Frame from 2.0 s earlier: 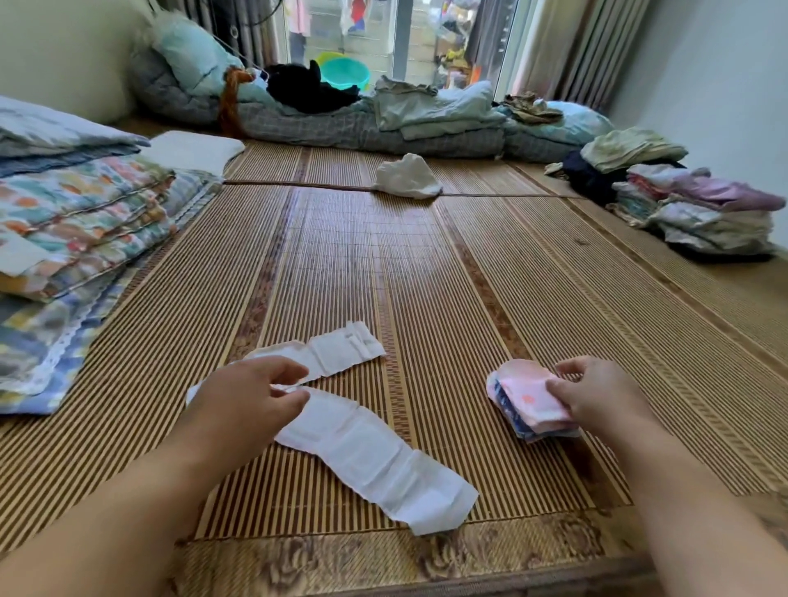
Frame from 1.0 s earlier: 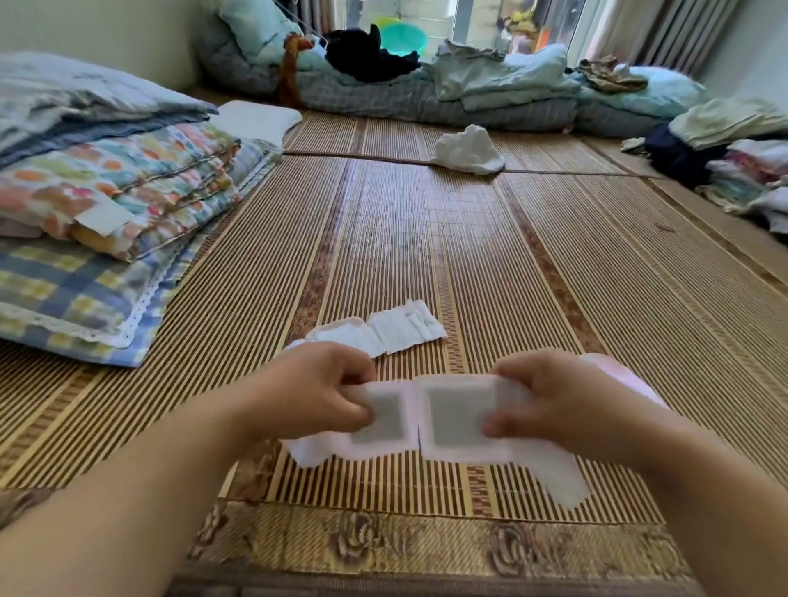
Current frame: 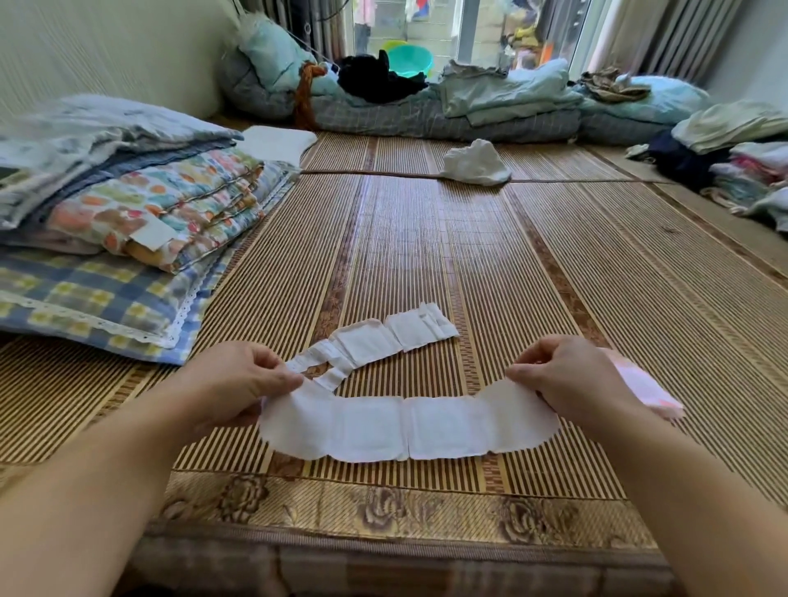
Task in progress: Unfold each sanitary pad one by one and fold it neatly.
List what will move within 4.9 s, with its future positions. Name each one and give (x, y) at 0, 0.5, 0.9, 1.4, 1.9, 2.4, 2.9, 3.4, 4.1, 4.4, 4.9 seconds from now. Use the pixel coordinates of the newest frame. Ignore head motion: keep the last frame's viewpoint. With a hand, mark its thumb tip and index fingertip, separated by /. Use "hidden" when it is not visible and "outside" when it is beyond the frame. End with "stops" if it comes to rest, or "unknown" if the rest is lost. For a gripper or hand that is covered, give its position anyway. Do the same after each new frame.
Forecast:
pale pink sanitary pad: (406, 427) (402, 433) (406, 429) (413, 422) (421, 402) (438, 398) (628, 351) (624, 373) stops
white sanitary pad with split end: (372, 341) (372, 341) (372, 341) (372, 341) (372, 341) (372, 341) (372, 341) (372, 341) (372, 354) (378, 410) (342, 416)
left hand: (300, 378)/(292, 387) (394, 387)/(393, 381) (366, 387)/(345, 382) (349, 403)/(343, 391) (416, 366)/(416, 329) (421, 370)/(432, 360) (435, 374)/(444, 356) (425, 372)/(431, 357) (345, 370)/(341, 369) (318, 439)/(319, 437) (253, 423)/(268, 401)
right hand: (502, 367)/(511, 370) (420, 377)/(412, 383) (469, 388)/(472, 378) (473, 408)/(481, 401) (421, 367)/(418, 340) (414, 408)/(422, 354) (649, 330)/(638, 338) (627, 357)/(633, 350) (466, 338)/(468, 311) (409, 362)/(408, 327) (404, 361)/(417, 379)

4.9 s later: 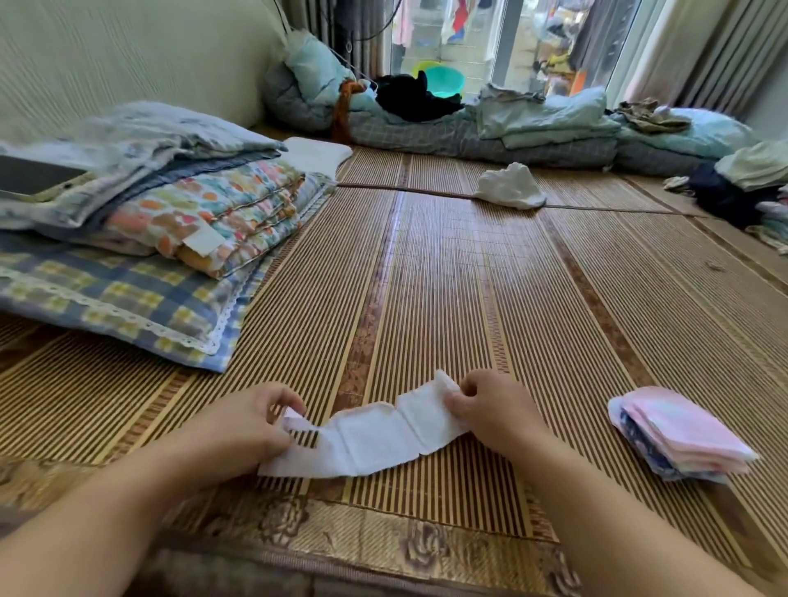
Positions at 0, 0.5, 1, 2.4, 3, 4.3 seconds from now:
white sanitary pad with split end: (376, 437) (435, 452) (449, 455) (466, 468) (472, 462) (510, 459)
left hand: (294, 439)/(310, 418) (314, 451)/(335, 419) (338, 438)/(348, 412) (447, 433)/(458, 400) (397, 443)/(373, 436) (462, 403)/(464, 384)
right hand: (445, 386)/(458, 406) (531, 454)/(520, 423) (519, 428)/(526, 447) (452, 440)/(455, 429) (513, 466)/(536, 460) (463, 410)/(460, 415)

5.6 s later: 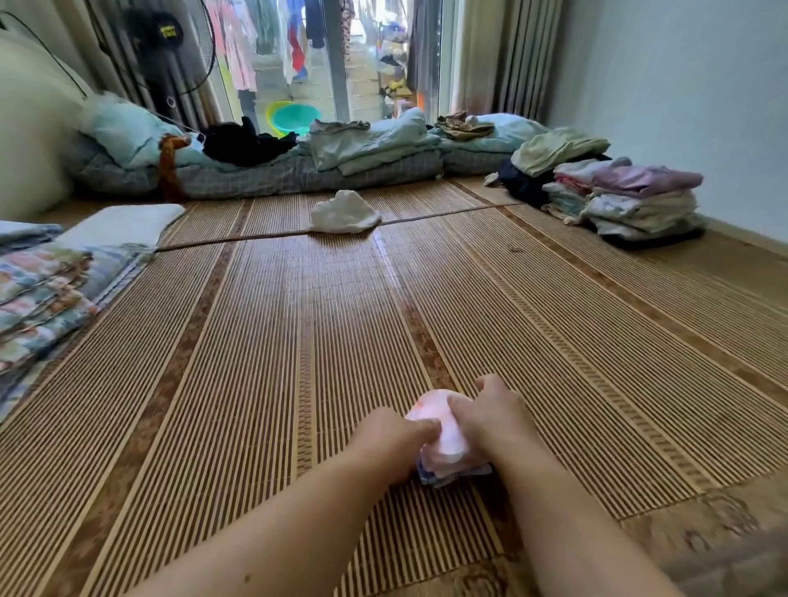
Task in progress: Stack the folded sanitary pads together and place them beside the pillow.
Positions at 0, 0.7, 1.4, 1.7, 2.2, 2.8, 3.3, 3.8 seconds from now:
stack of folded pink and blue sanitary pads: (447, 441) (424, 456) (372, 449) outside (5, 402) outside outside outside
left hand: (437, 427)/(421, 439) (434, 490)/(426, 386) (337, 427)/(302, 377) outside outside/(13, 367) outside unknown
right hand: (452, 393)/(476, 384) (424, 483)/(417, 422) (398, 427)/(355, 415) (86, 483)/(65, 411) (32, 391)/(7, 365) outside unknown

